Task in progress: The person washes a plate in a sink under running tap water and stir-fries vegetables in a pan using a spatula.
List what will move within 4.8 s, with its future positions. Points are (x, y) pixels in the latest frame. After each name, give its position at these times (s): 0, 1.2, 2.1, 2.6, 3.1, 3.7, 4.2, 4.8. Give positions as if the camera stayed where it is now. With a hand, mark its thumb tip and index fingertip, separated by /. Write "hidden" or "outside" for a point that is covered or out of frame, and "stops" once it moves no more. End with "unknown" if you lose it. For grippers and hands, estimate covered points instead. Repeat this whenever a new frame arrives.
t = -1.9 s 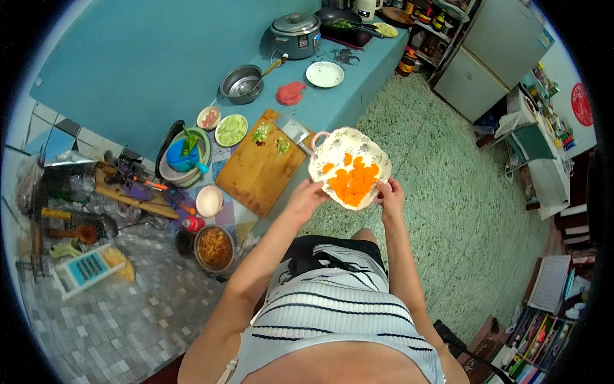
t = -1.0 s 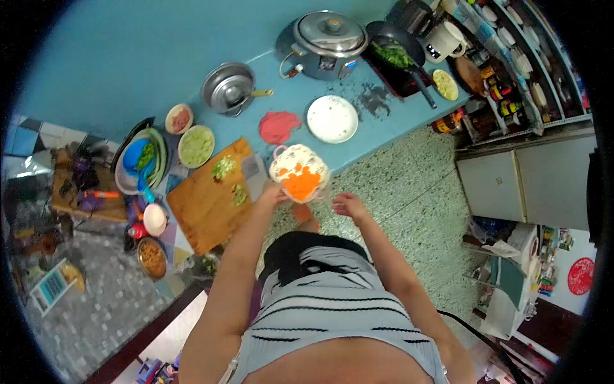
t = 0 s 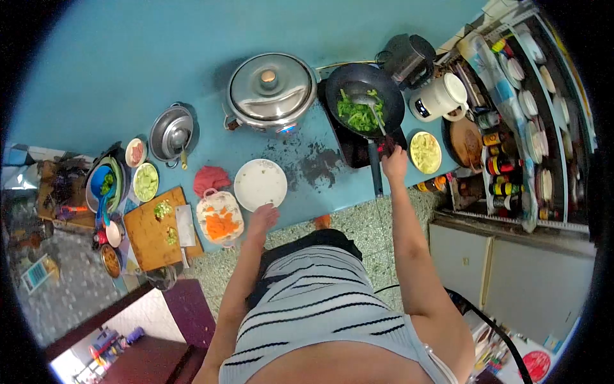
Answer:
metal spatula with dark red handle: (377, 117) (383, 134) (396, 108) (377, 103) (402, 132) (397, 115) (380, 109) (394, 124)
left hand: (267, 206)/(270, 204) (301, 195)/(303, 195) (295, 203)/(296, 202) (293, 205)/(295, 203) (291, 207)/(291, 205) (287, 211)/(288, 210) (289, 208)/(290, 206) (290, 205)/(292, 203)
right hand: (387, 155)/(396, 146) (393, 153)/(396, 159) (396, 130)/(401, 133) (382, 118)/(387, 119) (420, 155)/(423, 153) (397, 136)/(398, 138) (385, 127)/(389, 124) (403, 144)/(405, 140)

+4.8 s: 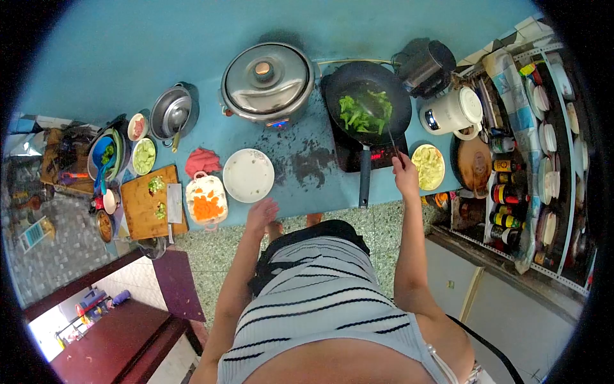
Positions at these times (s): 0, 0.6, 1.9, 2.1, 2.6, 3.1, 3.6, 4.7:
round white plate: (248, 176) (248, 176) (252, 177) (231, 206) (154, 302) (112, 317) (90, 322) (50, 257)
metal spatula with dark red handle: (389, 134) (394, 140) (358, 123) (351, 148) hidden hidden hidden hidden
left hand: (268, 201)/(272, 198) (267, 202)/(270, 201) (254, 202)/(251, 196) (232, 229)/(232, 220) (154, 316)/(155, 310) (119, 328)/(120, 324) (96, 330)/(96, 327) (50, 264)/(51, 259)
right hand: (396, 157)/(401, 153) (402, 162)/(409, 158) (356, 152)/(358, 140) (300, 178)/(300, 166) (158, 273)/(166, 266) (105, 295)/(111, 293) (85, 306)/(89, 304) (50, 246)/(52, 246)

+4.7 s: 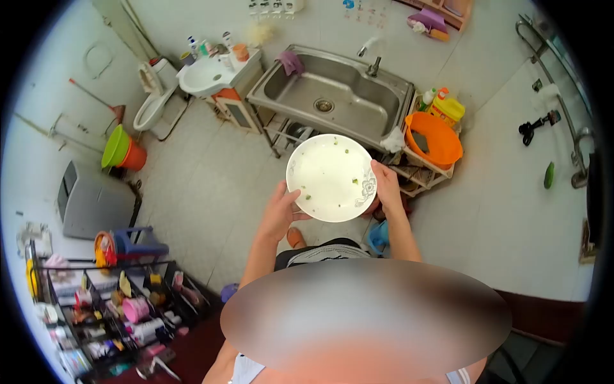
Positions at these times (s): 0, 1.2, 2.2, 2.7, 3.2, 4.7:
round white plate: (331, 178) (340, 81) (358, 85) (363, 93) (339, 83) (352, 92)
metal faucet handle: (375, 65) (362, 58) stops
left hand: (299, 191)/(301, 179) (322, 83)/(323, 83) (336, 86)/(340, 87) (338, 101)/(333, 103) (324, 84)/(324, 86) (336, 94)/(337, 101)
right hand: (373, 163)/(363, 167) (364, 69)/(368, 68) (377, 84)/(383, 87) (382, 78)/(385, 81) (354, 70)/(352, 74) (364, 70)/(368, 72)

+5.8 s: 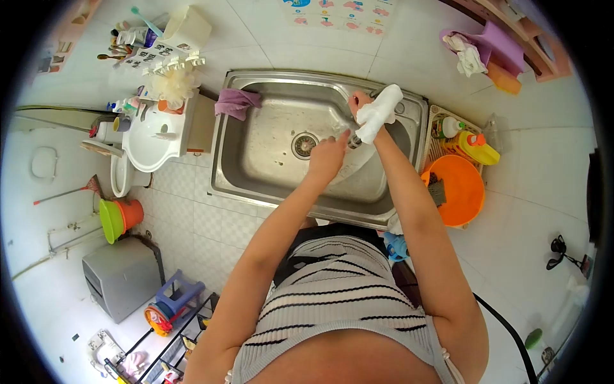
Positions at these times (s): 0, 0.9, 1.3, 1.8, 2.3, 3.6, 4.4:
round white plate: (353, 157) (316, 176) (317, 244) (354, 326) (413, 372) (512, 337) (541, 285)
metal faucet handle: (359, 100) hidden hidden (373, 102) (373, 102) hidden hidden
left hand: (341, 150)/(344, 136) (303, 198)/(312, 196) (289, 253)/(294, 241) (331, 328)/(332, 320) (407, 377)/(408, 369) (515, 338)/(514, 333) (541, 287)/(538, 285)
right hand: (350, 98)/(354, 100) (367, 153)/(382, 138) (349, 259)/(356, 245) (381, 342)/(383, 337) (429, 380)/(425, 378) (509, 346)/(508, 344) (542, 304)/(540, 301)

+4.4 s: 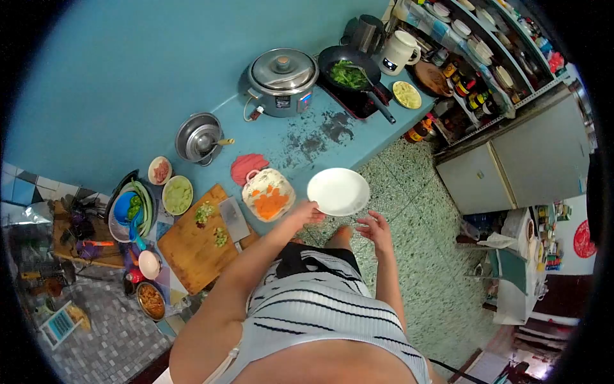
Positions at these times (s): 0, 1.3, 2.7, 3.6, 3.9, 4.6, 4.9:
round white plate: (339, 192) (324, 142) stops
metal spatula with dark red handle: (367, 82) (373, 64) (379, 61) (377, 60) (376, 60) (371, 57) (377, 55)
green leafy vegetables: (347, 75) (347, 75) (351, 68) (354, 65) (351, 69) (353, 65) (358, 63)
left hand: (318, 206)/(321, 205) (322, 138)/(323, 139) (357, 127)/(356, 130) (351, 131)/(349, 135) stops
right hand: (369, 217)/(369, 213) (377, 105)/(385, 98) (386, 83)/(385, 89) (381, 83)/(382, 88) (380, 79)/(380, 84) (371, 74)/(371, 71) (387, 78)/(386, 72)

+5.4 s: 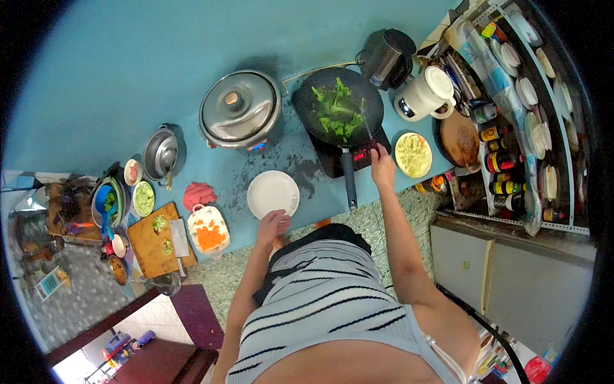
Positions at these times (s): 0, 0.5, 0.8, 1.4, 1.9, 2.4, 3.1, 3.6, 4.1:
metal spatula with dark red handle: (366, 125) (375, 117) (368, 106) (355, 131) (366, 135) (367, 121) (357, 109) (354, 131) (358, 135)
right hand: (373, 151)/(379, 146) (376, 139)/(380, 137) (371, 127)/(375, 125) (380, 153)/(379, 139) (382, 157)/(384, 149) (382, 144)/(385, 138) (362, 127)/(367, 121) (368, 162)/(367, 147) (367, 165)/(371, 150)

